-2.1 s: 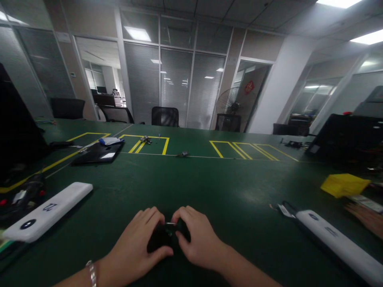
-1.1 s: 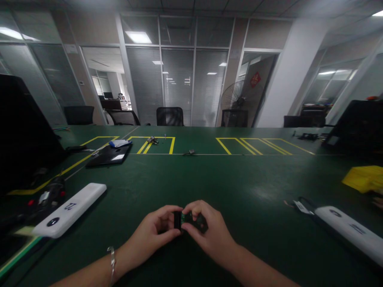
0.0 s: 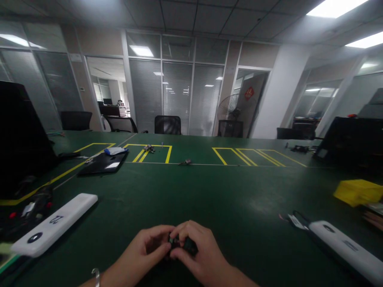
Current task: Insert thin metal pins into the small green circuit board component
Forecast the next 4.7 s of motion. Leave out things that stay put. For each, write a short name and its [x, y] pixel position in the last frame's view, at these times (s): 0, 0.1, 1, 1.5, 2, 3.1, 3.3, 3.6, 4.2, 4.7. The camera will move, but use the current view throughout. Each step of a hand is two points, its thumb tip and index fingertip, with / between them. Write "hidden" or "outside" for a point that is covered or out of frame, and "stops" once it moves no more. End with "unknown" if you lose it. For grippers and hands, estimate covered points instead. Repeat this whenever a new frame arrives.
small dark-handled screwdriver with thin metal tip: [187, 245] [187, 245] [186, 233] [184, 233] [184, 234] [186, 237] [186, 233] [188, 229] [186, 232] [187, 233]
small black plastic housing: [170, 241] [169, 241] [169, 232] [169, 233] [168, 234] [165, 234] [163, 230] [157, 223] [164, 227] [165, 230]
small green circuit board: [171, 240] [169, 239] [167, 230] [169, 232] [168, 232] [166, 233] [163, 229] [158, 225] [165, 229] [166, 230]
left hand: [175, 245]/[182, 235] [174, 243]/[180, 234] [167, 230]/[175, 219] [168, 231]/[178, 227] [166, 231]/[175, 228] [169, 238]/[176, 231] [167, 234]/[172, 226] [164, 228]/[162, 220] [168, 234]/[173, 221] [166, 234]/[176, 224]
right hand: [173, 255]/[181, 251] [174, 253]/[181, 249] [180, 230]/[182, 245] [180, 231]/[177, 239] [181, 232]/[178, 237] [180, 235]/[177, 242] [181, 231]/[178, 238] [184, 227]/[178, 231] [183, 231]/[179, 233] [185, 233]/[180, 236]

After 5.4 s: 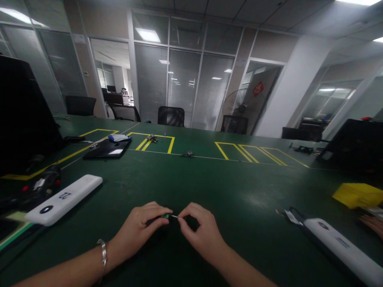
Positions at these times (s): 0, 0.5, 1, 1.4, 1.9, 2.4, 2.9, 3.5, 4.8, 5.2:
small dark-handled screwdriver with thin metal tip: [186, 220] [185, 222] [192, 211] [191, 212] [179, 228] [180, 224] [180, 225] [186, 222] [193, 219] [190, 222]
small black plastic housing: [165, 216] [167, 218] [168, 220] [166, 236] [164, 238] [163, 230] [163, 230] [170, 216] [171, 208] [173, 212]
small green circuit board: [166, 216] [167, 218] [168, 220] hidden hidden hidden hidden [178, 216] [184, 209] [179, 213]
left hand: [167, 220]/[175, 216] [170, 222]/[179, 216] [170, 225]/[176, 219] [171, 229]/[175, 237] [172, 256]/[171, 239] [165, 239]/[175, 229] [166, 240]/[177, 227] [170, 226]/[177, 214] [169, 215]/[176, 203] [177, 225]/[179, 203]
right hand: [183, 220]/[179, 222] [182, 222]/[179, 225] [188, 210]/[185, 214] [186, 211]/[184, 215] [179, 236]/[175, 230] [179, 235]/[175, 225] [176, 239]/[175, 225] [181, 225]/[180, 217] [184, 217]/[183, 203] [182, 222]/[180, 204]

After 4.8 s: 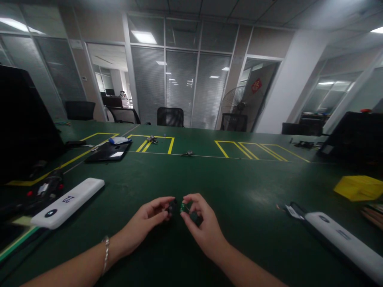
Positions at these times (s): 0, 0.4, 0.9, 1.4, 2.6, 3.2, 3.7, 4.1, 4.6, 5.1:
small dark-handled screwdriver with thin metal tip: [194, 217] [191, 220] [187, 225] [185, 225] [194, 214] [186, 219] [187, 219] [187, 222] [188, 215] [187, 216]
small black plastic housing: [172, 207] [174, 211] [172, 215] [174, 218] [172, 218] [171, 215] [169, 216] [170, 221] [164, 209] [165, 204]
small green circuit board: [184, 207] [179, 211] [177, 216] [176, 218] [170, 220] [170, 215] [168, 215] [167, 213] [165, 210] [164, 207]
left hand: [170, 214]/[177, 202] [178, 223]/[180, 202] [177, 227]/[177, 211] [178, 221]/[178, 214] [172, 222]/[177, 214] [170, 214]/[175, 211] [171, 218]/[178, 213] [172, 223]/[179, 218] [170, 213]/[166, 207] [169, 210]/[172, 204]
right hand: [185, 215]/[183, 202] [183, 220]/[180, 203] [183, 225]/[176, 209] [177, 226]/[171, 213] [183, 213]/[182, 204] [177, 217]/[180, 223] [179, 216]/[183, 223] [177, 219]/[181, 225] [181, 211]/[184, 219] [181, 213]/[181, 220]

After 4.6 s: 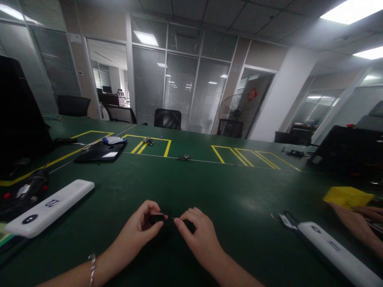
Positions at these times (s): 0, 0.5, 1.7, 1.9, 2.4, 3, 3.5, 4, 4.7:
small black plastic housing: [159, 218] [160, 211] [163, 221] [165, 220] [162, 224] [161, 225] [163, 225] [166, 226] [167, 226]
small green circuit board: [161, 218] [159, 215] hidden hidden [162, 223] [161, 224] [162, 225] stops
left hand: [165, 222]/[162, 215] [164, 219]/[168, 211] [164, 221]/[169, 216] [164, 223]/[171, 217] [165, 227]/[171, 221] stops
right hand: [177, 220]/[179, 229] [177, 222]/[176, 229] [174, 225]/[173, 232] stops

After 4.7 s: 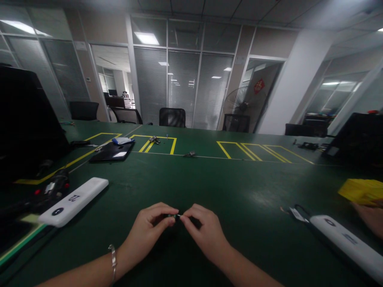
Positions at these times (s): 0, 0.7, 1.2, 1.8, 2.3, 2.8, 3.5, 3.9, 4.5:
small black plastic housing: [175, 217] [169, 208] [168, 205] [172, 206] [173, 210] [171, 215] [173, 216] [173, 217] [172, 211]
small green circuit board: [174, 216] [168, 208] hidden hidden hidden [171, 214] [172, 216] [171, 216] [171, 213]
left hand: [175, 219]/[180, 214] [172, 211]/[171, 205] [171, 210]/[170, 201] [173, 211]/[178, 201] [172, 213]/[179, 203] [173, 216]/[182, 210] [174, 220]/[181, 214] [174, 220]/[182, 214] [172, 215]/[177, 211]

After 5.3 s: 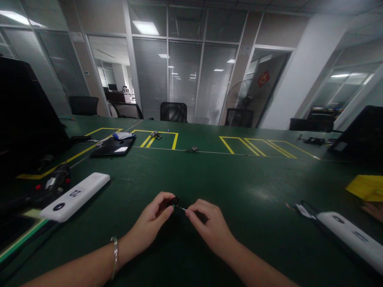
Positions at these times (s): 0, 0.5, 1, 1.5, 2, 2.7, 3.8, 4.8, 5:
small black plastic housing: [174, 203] [177, 210] [176, 210] [177, 212] stops
small green circuit board: [175, 206] [177, 212] [176, 210] [176, 212] [176, 212] [177, 214] [181, 214] [175, 212] [176, 212]
left hand: [174, 208]/[178, 201] [176, 212]/[181, 205] [176, 215]/[184, 205] [177, 215]/[185, 207] [176, 216]/[184, 207] [178, 218]/[186, 210] [179, 214]/[183, 204] [177, 215]/[187, 207] [177, 216]/[186, 211]
right hand: [188, 211]/[186, 218] [187, 213]/[185, 219] [188, 212]/[186, 217] [187, 214]/[184, 220] [186, 214]/[183, 221] [186, 214]/[184, 222] [183, 220]/[182, 226] [188, 214]/[187, 220] [188, 215]/[186, 221]

